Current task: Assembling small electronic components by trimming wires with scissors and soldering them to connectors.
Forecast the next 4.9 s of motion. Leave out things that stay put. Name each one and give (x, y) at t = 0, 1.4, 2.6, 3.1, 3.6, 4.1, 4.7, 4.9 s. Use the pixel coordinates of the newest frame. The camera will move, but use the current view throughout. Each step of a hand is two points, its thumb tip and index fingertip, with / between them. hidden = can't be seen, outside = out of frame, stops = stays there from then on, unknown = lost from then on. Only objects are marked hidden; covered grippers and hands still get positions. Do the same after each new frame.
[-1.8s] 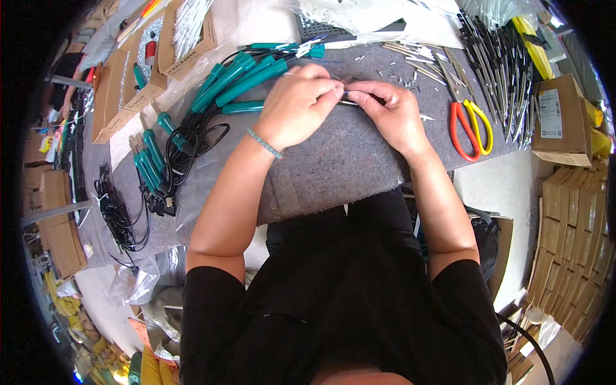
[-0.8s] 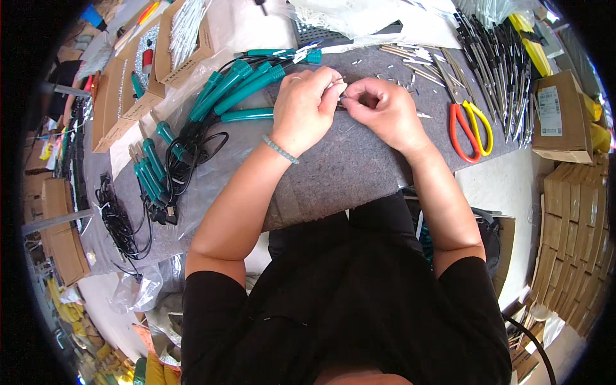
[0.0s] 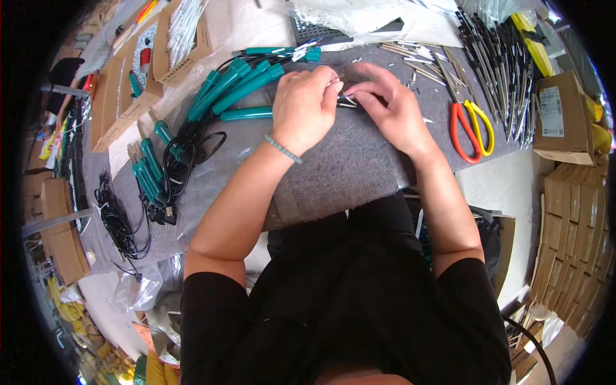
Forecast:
metal soldering iron heating element: (366, 104) (372, 107) (380, 108) stops
left hand: (336, 83)/(330, 82) (335, 89)/(332, 88) (344, 105)/(338, 101) (344, 108)/(339, 104) (346, 101)/(345, 95) (338, 106)/(333, 105) (347, 106)/(343, 100) (334, 100)/(338, 95)
right hand: (354, 97)/(355, 71) (354, 104)/(351, 92) (385, 90)/(383, 79) (359, 104)/(355, 95) (362, 107)/(360, 100) (360, 108)/(360, 97) (363, 110)/(360, 93) (367, 110)/(363, 85)

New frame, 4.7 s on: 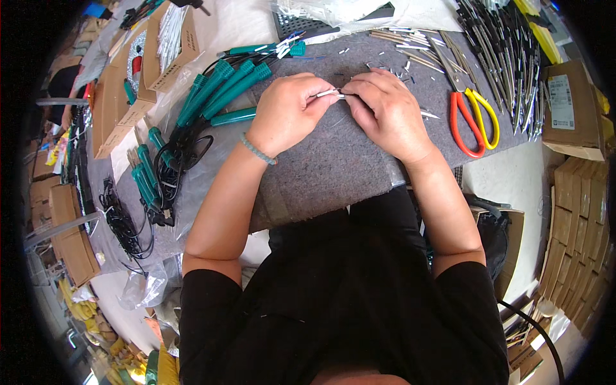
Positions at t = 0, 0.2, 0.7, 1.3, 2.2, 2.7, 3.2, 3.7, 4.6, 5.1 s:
metal soldering iron heating element: (373, 104) (371, 101) (372, 101) (367, 96) (370, 96) (369, 93) (370, 92) (370, 90) (365, 93) (367, 98)
left hand: (336, 100)/(332, 94) (323, 95)/(326, 89) (325, 96)/(325, 91) (324, 90)/(323, 83) (332, 87)/(333, 80) (326, 76)/(326, 74) stops
right hand: (353, 104)/(349, 86) (357, 103)/(351, 78) (354, 103)/(349, 79) (342, 91)/(341, 82) (342, 96)/(340, 89) (342, 89)/(338, 82) (342, 89)/(339, 82) (340, 86)/(338, 84) (339, 89)/(338, 81) (335, 92)/(340, 87)

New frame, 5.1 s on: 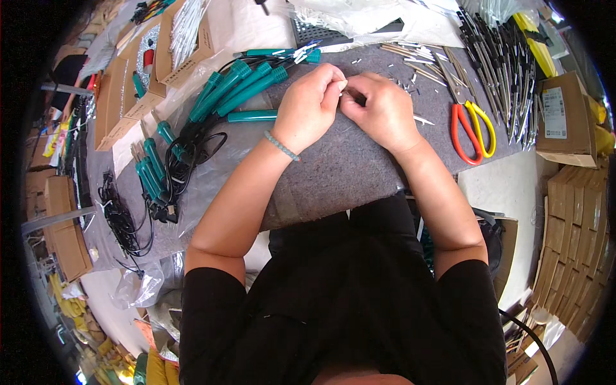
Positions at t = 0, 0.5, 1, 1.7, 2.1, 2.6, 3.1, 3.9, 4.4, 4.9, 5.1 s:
scissors with orange and yellow handles: (462, 105) (462, 105) (462, 105) (462, 105) (462, 105) (462, 105) (462, 105) (437, 147) (416, 161) (389, 153) (383, 150)
teal soldering iron handle with cord: (254, 116) (254, 116) (254, 116) (254, 116) (254, 116) (254, 116) (254, 116) (257, 126) stops
left hand: (338, 84)/(338, 82) (337, 80)/(336, 78) (343, 97)/(341, 91) (344, 98)/(341, 91) (335, 100)/(332, 96) (342, 100)/(338, 96) (342, 106)/(329, 108) (345, 106)/(345, 112) (340, 97)/(342, 102) stops
right hand: (345, 99)/(350, 94) (352, 98)/(350, 91) (356, 102)/(356, 96) (355, 104)/(356, 92) (357, 104)/(357, 95) (359, 107)/(356, 95) (432, 101)/(436, 87) (427, 177)/(453, 149) (413, 186)/(436, 158) (376, 189)/(410, 157) (363, 183)/(405, 162)

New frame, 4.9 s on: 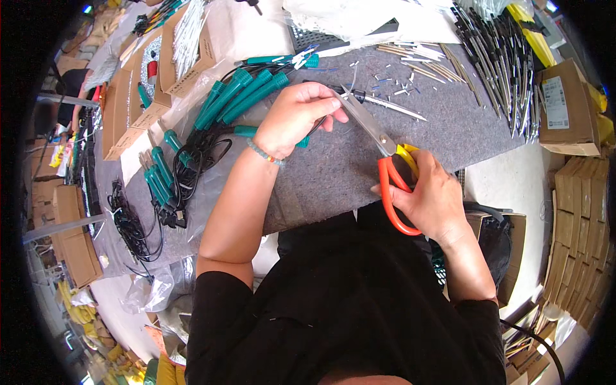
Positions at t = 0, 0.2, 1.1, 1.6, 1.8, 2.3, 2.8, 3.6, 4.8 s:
scissors with orange and yellow handles: (390, 153) (383, 149) (464, 106) stops
metal soldering iron heating element: (385, 104) (383, 100) (388, 102) (379, 105) (379, 105) (378, 107) (378, 105) (387, 110) (385, 131)
teal soldering iron handle with cord: (264, 133) (264, 134) (262, 133) (257, 129) (257, 129) (257, 129) (257, 129) (247, 121) (281, 139)
left hand: (339, 100)/(343, 105) (339, 99)/(343, 103) (343, 102)/(344, 102) (342, 103)/(343, 103) (340, 102)/(341, 103) (340, 101)/(338, 102) (339, 100)/(334, 100) (331, 103)/(331, 97) (334, 133)/(338, 128)
right hand: (379, 189)/(413, 156) (367, 183)/(408, 162) (434, 110)/(449, 91) (361, 105)/(361, 87) (362, 106)/(362, 88) (362, 109)/(360, 90) (357, 104)/(356, 93) (359, 112)/(359, 104) (356, 130)/(356, 145)

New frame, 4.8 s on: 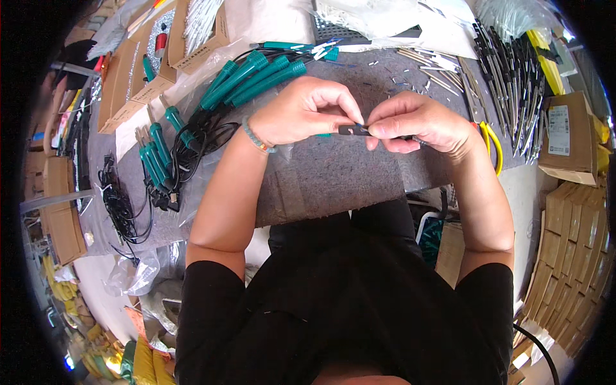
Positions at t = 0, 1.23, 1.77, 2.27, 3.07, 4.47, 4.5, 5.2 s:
metal soldering iron heating element: (399, 136) (390, 119) (394, 109) (404, 119) (431, 120) (383, 102) (384, 102) (376, 105)
teal soldering iron handle with cord: (294, 130) (305, 124) (295, 120) (262, 114) (346, 106) (338, 107) stops
left hand: (347, 131)/(352, 125) (349, 122)/(352, 115) (345, 109)/(352, 105) (346, 97)/(343, 96) (353, 117)/(352, 98) (348, 115)/(360, 98) (348, 115)/(360, 99) (350, 117)/(357, 94)
right hand: (372, 131)/(369, 145) (366, 124)/(363, 133) (367, 116)/(367, 115) (363, 106)/(377, 116) (420, 129)/(417, 111) (401, 80)/(402, 78) (400, 81)/(402, 78) (367, 110)/(361, 100)

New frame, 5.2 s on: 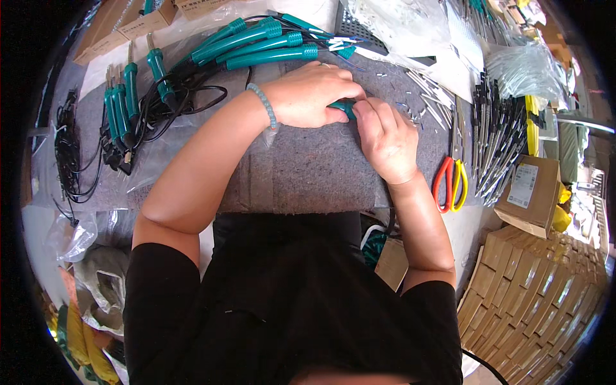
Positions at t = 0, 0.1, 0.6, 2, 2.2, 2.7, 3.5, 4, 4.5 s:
metal soldering iron heating element: (371, 116) (371, 116) (375, 112) (372, 98) (369, 98) (365, 97) (363, 98) (379, 102) (411, 127)
teal soldering iron handle with cord: (333, 106) (332, 107) (333, 106) (323, 91) (320, 92) (321, 92) (321, 92) (329, 96) (355, 107)
blue electric screwdriver: hidden hidden hidden outside (427, 16) (427, 21) (425, 19) outside hidden
left hand: (340, 119)/(355, 98) (340, 119)/(357, 100) (342, 121)/(355, 104) (329, 106)/(343, 89) (329, 106)/(340, 89) (329, 107)/(325, 91) (327, 108)/(326, 92) (336, 109)/(350, 92) (359, 130)/(384, 97)
right hand: (360, 117)/(359, 106) (360, 124)/(358, 106) (386, 108)/(389, 99) unknown

